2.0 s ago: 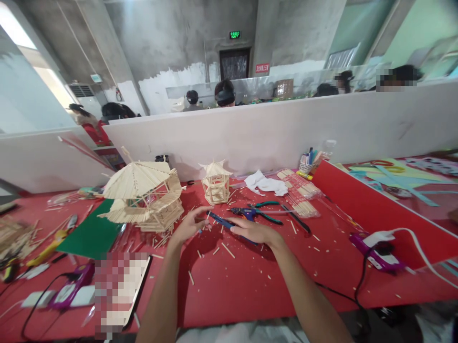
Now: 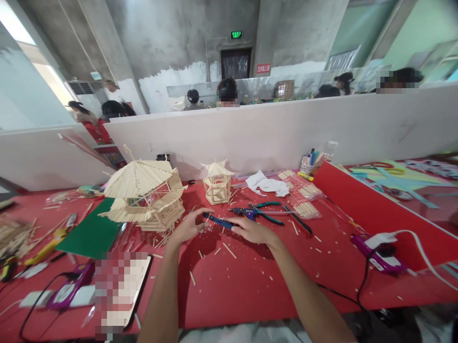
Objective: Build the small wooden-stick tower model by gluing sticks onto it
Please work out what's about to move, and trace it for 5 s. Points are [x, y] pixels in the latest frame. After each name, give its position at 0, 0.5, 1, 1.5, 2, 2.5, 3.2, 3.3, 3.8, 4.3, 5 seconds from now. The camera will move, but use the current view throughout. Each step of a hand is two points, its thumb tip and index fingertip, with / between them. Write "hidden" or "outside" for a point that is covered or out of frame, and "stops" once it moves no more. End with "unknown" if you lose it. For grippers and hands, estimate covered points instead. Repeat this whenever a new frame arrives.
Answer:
blue-handled cutter: [225, 224] [218, 224] [216, 224] [215, 226] [218, 227] [217, 240] stops
short wooden stick: [208, 216] hidden hidden hidden hidden hidden [211, 199] [210, 198] [206, 198] [211, 195] [213, 191]
left hand: [210, 225]/[214, 212] [209, 225]/[214, 215] [209, 227]/[215, 216] [204, 228]/[213, 217] [202, 220]/[209, 214] [205, 214]/[206, 212] [210, 202]/[214, 201] [209, 204]/[214, 199] [204, 202]/[207, 201] [207, 203]/[209, 205] [207, 205]/[209, 206]
right hand: [232, 228]/[221, 221] [222, 228]/[222, 226] [221, 227]/[226, 226] [218, 228]/[222, 229] [222, 232]/[228, 228] [213, 244]/[220, 229] [213, 199]/[214, 199] [210, 200]/[213, 199] [206, 197]/[206, 200] [210, 195]/[210, 197] [212, 189]/[212, 192]

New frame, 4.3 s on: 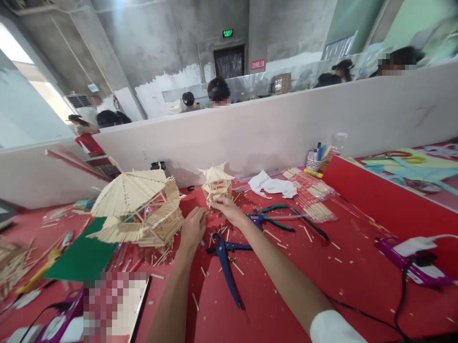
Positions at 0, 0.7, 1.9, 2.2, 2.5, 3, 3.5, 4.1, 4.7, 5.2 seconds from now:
left hand: [206, 214]/[209, 214] [207, 215]/[209, 215] [208, 217]/[210, 219] [208, 218]/[210, 220] [207, 218]/[209, 219] [204, 219]/[207, 215] [213, 216]/[212, 216] [199, 210]/[201, 210] [198, 201]/[198, 201] [205, 215]/[204, 215]

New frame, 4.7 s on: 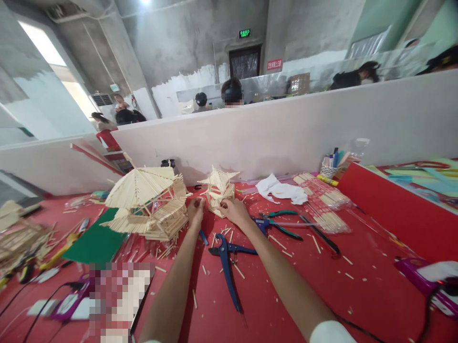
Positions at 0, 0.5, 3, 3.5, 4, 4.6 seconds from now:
short wooden stick: hidden hidden hidden [216, 208] [213, 206] [205, 198]
left hand: [204, 199]/[204, 200] [209, 214]/[209, 213] [208, 227]/[211, 227] [217, 211]/[217, 212] [212, 204]/[212, 205] [206, 199]/[206, 200]
right hand: [219, 207]/[221, 206] [220, 207]/[224, 207] [218, 217]/[215, 218] [217, 211]/[219, 208] [216, 208]/[219, 207] [220, 207]/[222, 207]

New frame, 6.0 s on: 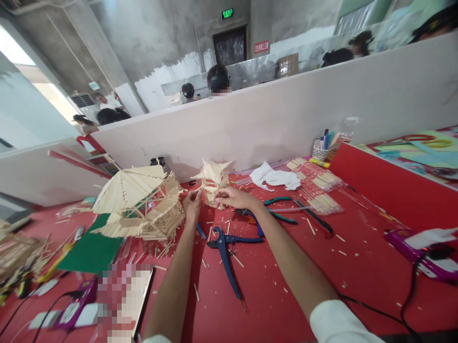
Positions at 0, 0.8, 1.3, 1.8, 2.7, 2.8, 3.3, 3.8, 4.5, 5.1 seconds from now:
short wooden stick: [200, 190] [200, 189] hidden hidden [210, 213] [211, 208] [209, 203] stops
left hand: [200, 192]/[200, 193] [201, 191]/[200, 194] [203, 206]/[201, 207] [205, 218]/[200, 218] [213, 214]/[211, 215] [212, 210]/[211, 208] [209, 200]/[207, 201] [208, 197]/[207, 201] [208, 194]/[207, 196] [210, 193]/[206, 196]
right hand: [215, 201]/[215, 203] [215, 201]/[216, 203] [224, 217]/[224, 217] [234, 232]/[232, 228] [226, 219]/[225, 220] [222, 214]/[221, 215] stops

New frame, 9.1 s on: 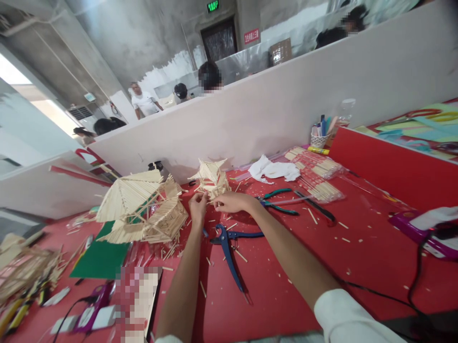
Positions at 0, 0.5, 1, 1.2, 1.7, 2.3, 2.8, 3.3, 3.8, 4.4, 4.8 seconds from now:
blue-handled cutter: [225, 243] [225, 243] [225, 243] [225, 243] [225, 243] [225, 243] [225, 243] [226, 240] [215, 215] stops
short wooden stick: [210, 200] [207, 206] [212, 210] [216, 213] [217, 212] [209, 209] [206, 210] [199, 209] [197, 209] [199, 212] [199, 212]
left hand: [207, 193]/[207, 197] [212, 212]/[211, 217] [214, 217]/[217, 223] [217, 218]/[220, 225] [217, 218]/[221, 223] [209, 214]/[210, 221] [207, 213]/[207, 222] [201, 212]/[202, 220] stops
right hand: [218, 209]/[218, 211] [208, 205]/[207, 207] [213, 212]/[215, 215] [217, 213]/[218, 218] [218, 213]/[218, 216] [268, 196]/[266, 188] [251, 206]/[252, 200] [227, 251]/[233, 236] [219, 223]/[215, 218] [217, 225]/[212, 221] [216, 225]/[210, 217]

